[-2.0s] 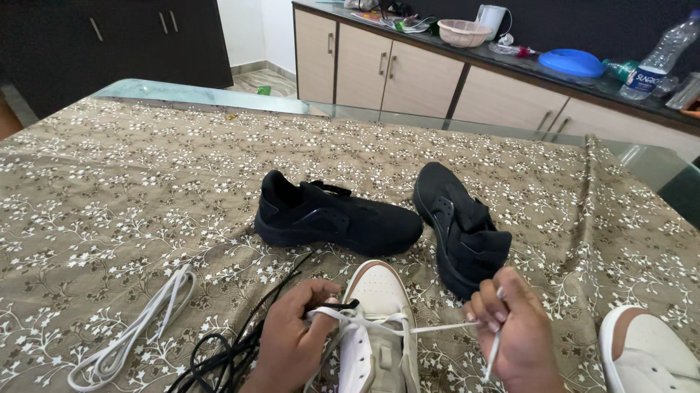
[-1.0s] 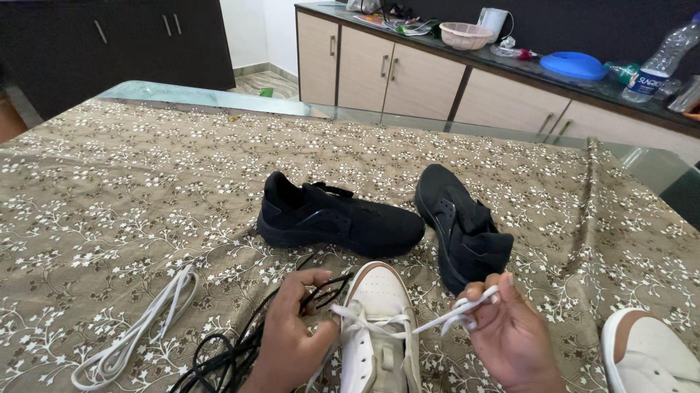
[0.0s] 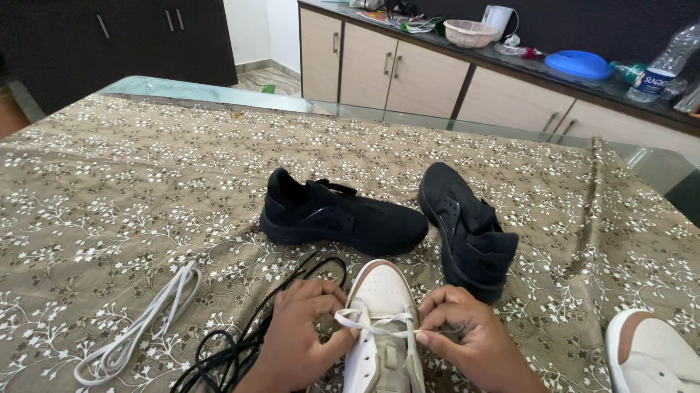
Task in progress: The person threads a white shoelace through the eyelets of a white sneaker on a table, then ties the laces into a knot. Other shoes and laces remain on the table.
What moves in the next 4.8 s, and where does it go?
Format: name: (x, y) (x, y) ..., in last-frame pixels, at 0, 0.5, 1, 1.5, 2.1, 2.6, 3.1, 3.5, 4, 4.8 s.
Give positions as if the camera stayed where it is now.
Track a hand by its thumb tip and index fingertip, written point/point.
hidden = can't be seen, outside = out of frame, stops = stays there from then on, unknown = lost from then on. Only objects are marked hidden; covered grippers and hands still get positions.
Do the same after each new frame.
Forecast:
white shoelace: (381, 323) (385, 325) (397, 323) stops
left hand: (350, 332)/(340, 318) (344, 333)/(339, 332) (342, 325)/(335, 324) (344, 306)/(342, 313) (316, 278)/(292, 271) (339, 308)/(326, 308) (325, 293)/(315, 299) (322, 297)/(307, 291) (326, 301)/(313, 296) (374, 346)/(379, 329)
right hand: (421, 339)/(426, 338) (435, 334)/(442, 334) (491, 306)/(497, 310) (459, 290)/(466, 297) (507, 264)/(519, 276) (468, 326)/(484, 338) (493, 325)/(487, 314) (505, 363)/(488, 350) (498, 345)/(501, 351) (426, 324)/(421, 318)

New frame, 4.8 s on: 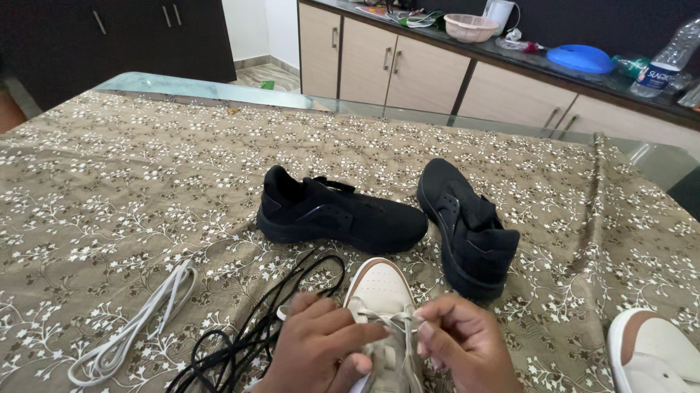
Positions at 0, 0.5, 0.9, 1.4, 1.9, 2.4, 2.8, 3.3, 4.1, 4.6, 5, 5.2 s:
white shoelace: (396, 321) (379, 330) (373, 339) (373, 336) (372, 336) (393, 332) (392, 333) (393, 335) (388, 329) (391, 328) (387, 338) (382, 345)
white sneaker with brown toe trim: (385, 330) (379, 330) (376, 332) (377, 331) (376, 333) (380, 335) (382, 346) stops
left hand: (371, 350)/(376, 332) (343, 340)/(352, 338) (344, 351)/(348, 320) (353, 349)/(352, 324) (351, 342)/(350, 334) (344, 337)/(342, 332) (323, 291)/(324, 295) (330, 302)/(330, 307) (321, 291)/(315, 317) (337, 322)/(326, 322) (341, 325)/(332, 336) (325, 300)/(323, 320)
right hand: (425, 326)/(420, 319) (391, 347)/(396, 346) (378, 355)/(381, 352) (377, 348)/(375, 342) (374, 349)/(371, 337) (449, 306)/(442, 301) (508, 295)/(491, 286) (481, 310)/(474, 290) (468, 302)/(467, 285) (441, 307)/(437, 296) (443, 322)/(442, 309) (423, 345)/(423, 335)

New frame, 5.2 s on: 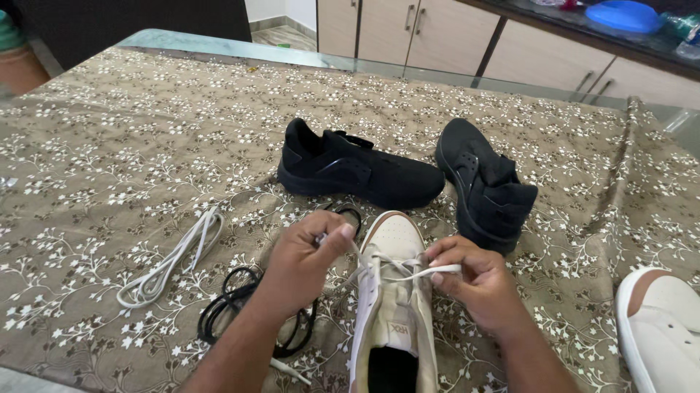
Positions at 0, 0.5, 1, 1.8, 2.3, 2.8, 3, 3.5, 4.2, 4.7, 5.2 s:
white shoelace: (396, 273) (376, 281) (379, 279) (349, 293) (340, 294) (340, 295) (340, 293) (340, 297) (302, 316) (304, 301) (305, 301)
white sneaker with brown toe trim: (394, 302) (394, 302) (394, 302) (394, 302) (394, 302) (394, 302) (394, 302) (394, 302) (408, 295) stops
left hand: (346, 228)/(344, 247) (294, 244)/(291, 253) (328, 280)/(319, 292) (308, 316)/(298, 311) (275, 391)/(271, 375) (277, 377)/(276, 362) (264, 292)/(258, 301) (252, 237)/(263, 232) (421, 287)/(415, 281) (412, 291)/(412, 285) (421, 292)/(419, 286)
right hand: (434, 278)/(434, 269) (423, 290)/(421, 279) (427, 284)/(426, 272) (439, 274)/(432, 267) (438, 271)/(431, 264) (438, 270)/(432, 264) (438, 267)/(430, 259) (433, 264)/(428, 262) (449, 310)/(434, 274) (462, 307)/(440, 270) (446, 299)/(432, 279)

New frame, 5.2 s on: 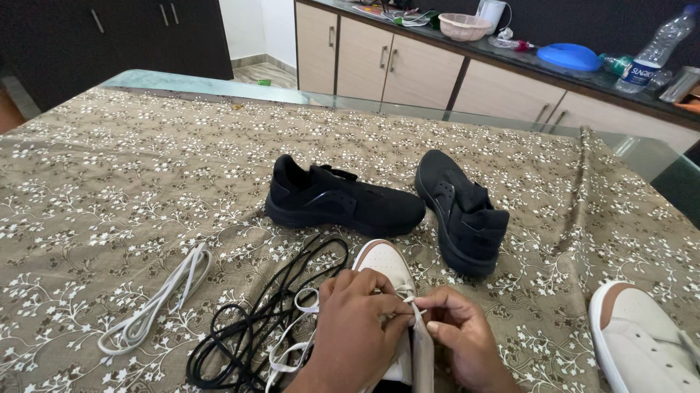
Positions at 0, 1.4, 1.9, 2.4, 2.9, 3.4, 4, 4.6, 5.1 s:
white shoelace: (297, 336) (382, 306) (383, 307) (390, 309) (387, 310) (394, 308) (393, 307) (395, 306) (382, 302)
white sneaker with brown toe trim: (398, 321) (381, 316) (384, 316) (385, 317) stops
left hand: (409, 320)/(406, 314) (325, 311)/(345, 322) (290, 289)/(341, 330) (317, 302)/(368, 300) (328, 310)/(372, 295) (333, 307)/(371, 296) (365, 349)/(372, 294) (362, 332)/(362, 292) (323, 332)/(319, 320)
right hand: (433, 324)/(418, 306) (425, 320)/(426, 326) (470, 287)/(456, 314) (544, 267)/(527, 290) (430, 313)/(435, 334) (536, 266)/(520, 295) (454, 293)/(458, 323) (514, 272)/(515, 280) (472, 278)/(484, 285)

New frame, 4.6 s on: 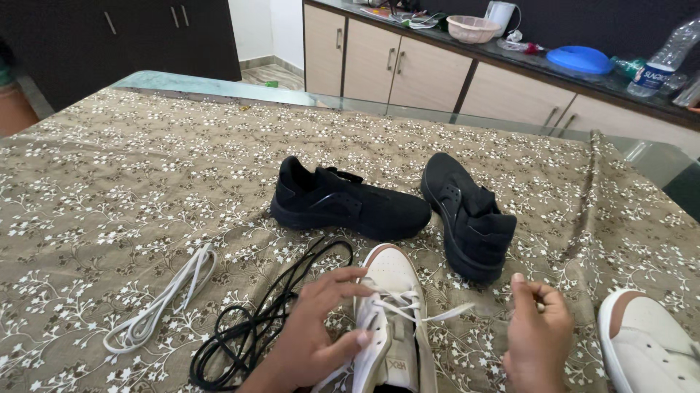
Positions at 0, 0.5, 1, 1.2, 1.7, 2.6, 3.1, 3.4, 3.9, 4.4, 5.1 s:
white shoelace: (398, 308) (385, 304) (383, 307) (382, 307) (384, 306) (404, 318) (408, 319) (410, 308) (403, 316) (399, 315) (412, 323)
left hand: (365, 334)/(365, 293) (326, 333)/(322, 321) (325, 336)/(320, 327) (295, 292)/(291, 286) (340, 299)/(347, 281) (406, 335)/(400, 327) (401, 336)/(399, 326) (408, 340)/(408, 330) (400, 343)/(390, 308) (325, 335)/(379, 311) (341, 328)/(381, 312)
right hand: (519, 276)/(520, 284) (476, 281)/(488, 288) (468, 283)/(474, 294) (457, 295)/(459, 308) (419, 374)/(441, 357) (453, 348)/(420, 325) (452, 349)/(422, 322) (440, 348)/(429, 350) (428, 319)/(425, 335) (445, 314)/(442, 329) (558, 283)/(540, 290)

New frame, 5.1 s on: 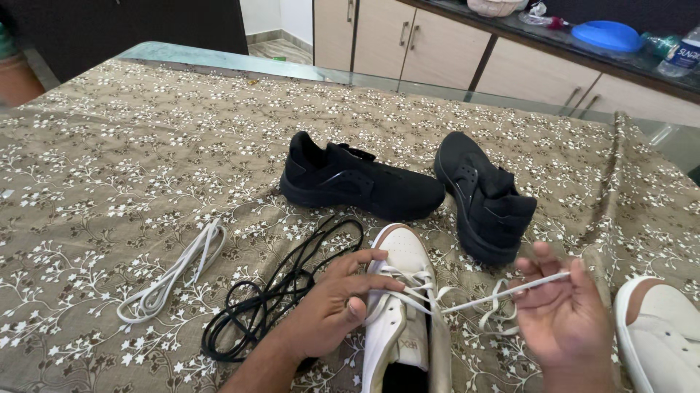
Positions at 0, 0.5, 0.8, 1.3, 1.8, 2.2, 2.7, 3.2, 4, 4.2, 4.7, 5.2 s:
white shoelace: (424, 301) (412, 294) (421, 296) (413, 295) (417, 295) (422, 297) (425, 297) (422, 296) (479, 308) (466, 286) (428, 288) (423, 286)
left hand: (359, 302)/(396, 288) (364, 302)/(395, 278) (367, 304)/(394, 281) (366, 313)/(395, 294) (376, 328)/(404, 289) (373, 314)/(400, 288) (354, 286)/(383, 263) (349, 265)/(358, 271) (490, 370)/(486, 269) (490, 365)/(482, 309) (401, 253)/(396, 227) (402, 285)/(398, 253)
right hand: (581, 266)/(562, 272) (444, 316)/(450, 331) (527, 282)/(519, 315) (447, 319)/(451, 324) (455, 302)/(453, 322) (503, 303)/(501, 326) (508, 276)/(498, 284) (474, 310)/(491, 310) (479, 310)/(472, 298) (446, 327)/(445, 308) (474, 300)/(476, 296) (466, 293)/(464, 285)

